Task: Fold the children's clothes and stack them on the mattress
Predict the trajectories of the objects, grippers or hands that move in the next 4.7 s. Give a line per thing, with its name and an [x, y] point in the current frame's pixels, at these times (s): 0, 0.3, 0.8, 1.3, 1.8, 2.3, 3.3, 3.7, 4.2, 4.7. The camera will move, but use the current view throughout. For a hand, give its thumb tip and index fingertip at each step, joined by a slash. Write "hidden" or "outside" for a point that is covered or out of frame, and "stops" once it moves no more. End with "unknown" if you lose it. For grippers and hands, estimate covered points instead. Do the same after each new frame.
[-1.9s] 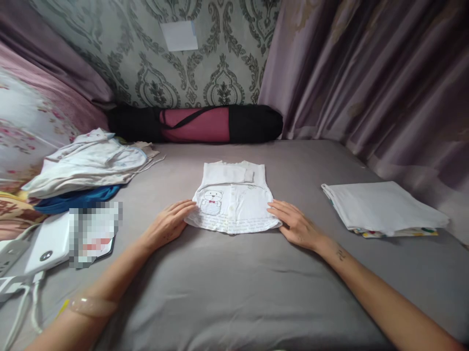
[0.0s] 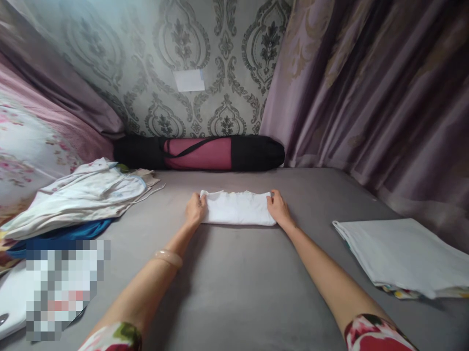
left hand: [204, 196]/[203, 199] [201, 197]/[200, 200] [231, 207]/[231, 199] [226, 207]/[225, 198] [212, 206]/[211, 198] [189, 199]/[189, 196] [177, 260]/[176, 254] [194, 235]/[195, 230] [197, 221]/[195, 218] [202, 222]/[201, 221]
right hand: [269, 196]/[270, 191] [270, 197]/[270, 199] [236, 209]/[232, 197] [241, 206]/[238, 196] [254, 204]/[252, 195] [277, 202]/[270, 194] [282, 257]/[280, 240] [278, 238]/[277, 231] [270, 224]/[270, 221] [267, 222]/[265, 220]

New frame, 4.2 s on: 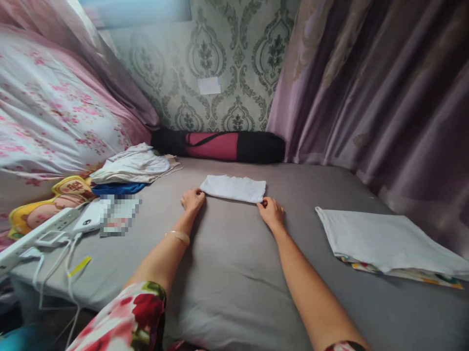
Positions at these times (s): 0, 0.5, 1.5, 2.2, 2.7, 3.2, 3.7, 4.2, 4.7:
white baby shirt: [233, 188] [233, 188] [230, 188] [232, 189] [231, 188] [234, 188] [231, 190] [231, 204] [232, 204]
right hand: [260, 203]/[261, 201] [257, 201]/[257, 200] [259, 200]/[257, 202] [259, 201]/[258, 202] [259, 201]/[258, 204] [259, 199]/[259, 203] [260, 201]/[261, 207] [269, 216]/[268, 217] [264, 198]/[265, 196]

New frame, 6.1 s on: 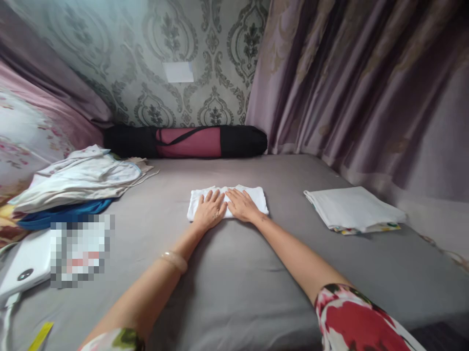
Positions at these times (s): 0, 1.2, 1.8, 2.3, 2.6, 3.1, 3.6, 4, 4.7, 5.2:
left hand: [226, 204]/[224, 194] [222, 204]/[224, 194] [223, 197]/[221, 190] [222, 200]/[221, 191] [226, 204]/[223, 194] [217, 207]/[215, 195] [203, 208]/[201, 196] [201, 206]/[199, 196] [198, 204]/[197, 196] [193, 201]/[195, 195]
right hand: [230, 203]/[226, 192] [230, 203]/[226, 192] [227, 198]/[223, 189] [229, 197]/[225, 189] [231, 202]/[228, 191] [241, 203]/[238, 192] [250, 202]/[250, 191] [250, 199]/[252, 189] [229, 200]/[226, 190] [216, 201]/[214, 191]

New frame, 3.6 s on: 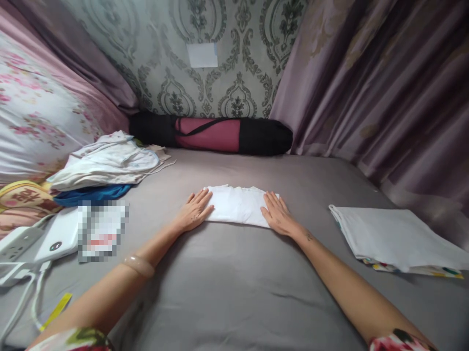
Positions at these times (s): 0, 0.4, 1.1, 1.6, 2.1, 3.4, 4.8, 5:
left hand: [212, 207]/[211, 194] [210, 205]/[209, 193] [208, 204]/[207, 194] [202, 200]/[206, 193] [200, 198]/[203, 191] [237, 206]/[239, 195] [222, 192]/[217, 191] [221, 188]/[218, 186]
right hand: [262, 209]/[264, 196] [262, 206]/[266, 194] [240, 204]/[238, 192] [226, 203]/[225, 191] [206, 204]/[205, 192] [240, 205]/[239, 193] [267, 198]/[264, 197] [270, 195]/[269, 194]

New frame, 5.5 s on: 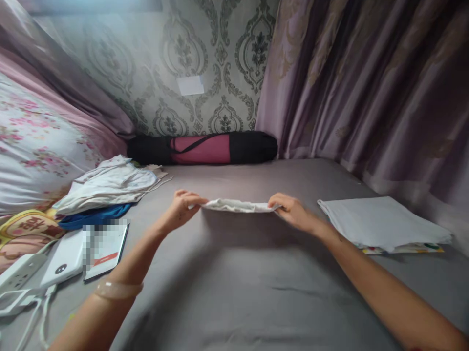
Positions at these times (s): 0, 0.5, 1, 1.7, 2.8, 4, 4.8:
white baby shirt: [239, 206] [234, 224] stops
left hand: [202, 205]/[208, 204] [213, 221]/[222, 215] [231, 219]/[230, 207] [220, 219]/[216, 207] [201, 220]/[199, 211] [192, 216]/[194, 211] [225, 221]/[223, 208]
right hand: [277, 208]/[268, 210] [255, 221]/[245, 214] [234, 219]/[233, 206] [247, 218]/[250, 205] [227, 221]/[227, 207] [194, 231]/[197, 213] [258, 214]/[258, 204]

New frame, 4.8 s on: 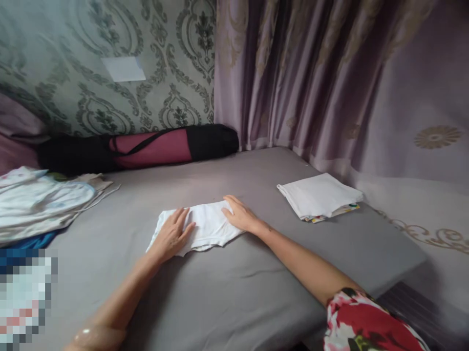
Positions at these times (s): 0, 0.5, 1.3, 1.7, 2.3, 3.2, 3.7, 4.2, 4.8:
white baby shirt: [202, 226] [200, 226] [258, 205] [317, 189] [334, 185] [323, 189] [304, 191] stops
left hand: [190, 223]/[187, 209] [173, 223]/[159, 232] [230, 192]/[227, 181] [287, 182]/[285, 174] [307, 191]/[300, 182] [300, 199]/[301, 195] [294, 199]/[294, 193] [191, 206]/[199, 201] outside
right hand: [225, 208]/[224, 198] [235, 212]/[241, 220] [286, 199]/[284, 192] [339, 182]/[336, 174] [353, 175]/[347, 169] [326, 181]/[326, 179] unknown

